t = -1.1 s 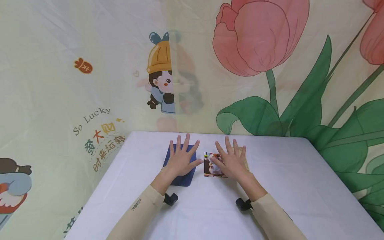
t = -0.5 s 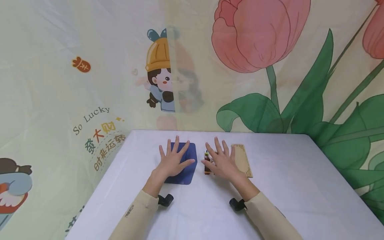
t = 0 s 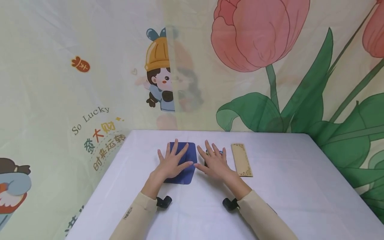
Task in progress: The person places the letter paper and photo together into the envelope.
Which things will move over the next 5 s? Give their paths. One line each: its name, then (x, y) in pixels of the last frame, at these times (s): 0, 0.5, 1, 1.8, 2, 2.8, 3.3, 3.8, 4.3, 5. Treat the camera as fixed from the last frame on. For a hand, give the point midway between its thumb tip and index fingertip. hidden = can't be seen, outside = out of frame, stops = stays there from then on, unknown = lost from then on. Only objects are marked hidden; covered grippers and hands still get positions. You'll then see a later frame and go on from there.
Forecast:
right hand: (195, 156) (191, 159) (186, 164) (187, 168) (187, 168) unknown

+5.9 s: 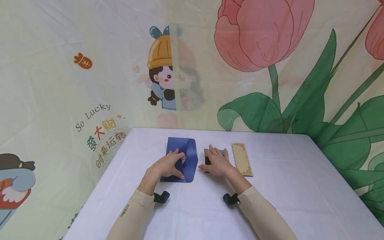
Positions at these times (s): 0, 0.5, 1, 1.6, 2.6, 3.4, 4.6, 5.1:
colorful photo: (217, 161) (217, 161) (217, 161) (216, 161) (213, 159) (213, 158) (210, 143) (203, 149)
right hand: (200, 158) (205, 159) (210, 157) (212, 157) (212, 157) (215, 149) (214, 143) (209, 146)

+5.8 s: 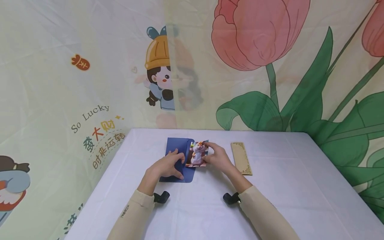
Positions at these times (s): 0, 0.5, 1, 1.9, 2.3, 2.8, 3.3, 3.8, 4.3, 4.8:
colorful photo: (197, 154) (194, 156) (191, 159) (188, 161) (187, 161) (184, 162) (181, 162) stops
right hand: (202, 151) (199, 153) (195, 155) (191, 157) (190, 157) (187, 157) (186, 158) (183, 160) stops

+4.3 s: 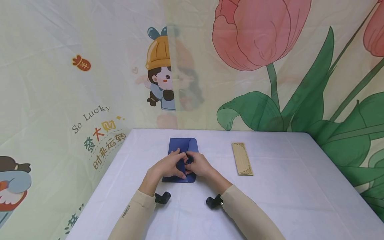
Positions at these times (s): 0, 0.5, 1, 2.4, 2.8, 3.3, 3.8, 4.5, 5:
right hand: (184, 160) (183, 160) (185, 160) (198, 151) (203, 151) (208, 150) (213, 150) (220, 151) (225, 151)

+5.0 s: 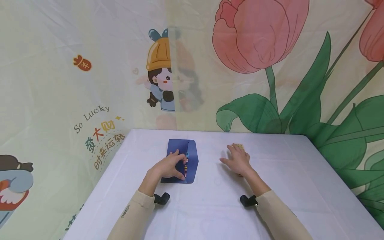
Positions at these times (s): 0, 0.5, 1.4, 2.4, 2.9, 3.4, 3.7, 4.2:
right hand: (224, 152) (226, 153) (230, 153) (237, 153) stops

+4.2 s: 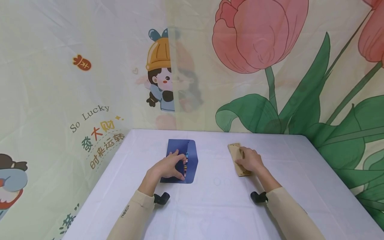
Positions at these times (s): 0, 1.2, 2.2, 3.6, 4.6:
folded tan letter paper: (239, 159) (238, 160) (229, 154) (216, 154) (206, 155)
right hand: (238, 154) (237, 153) (233, 148) (219, 149) (209, 149)

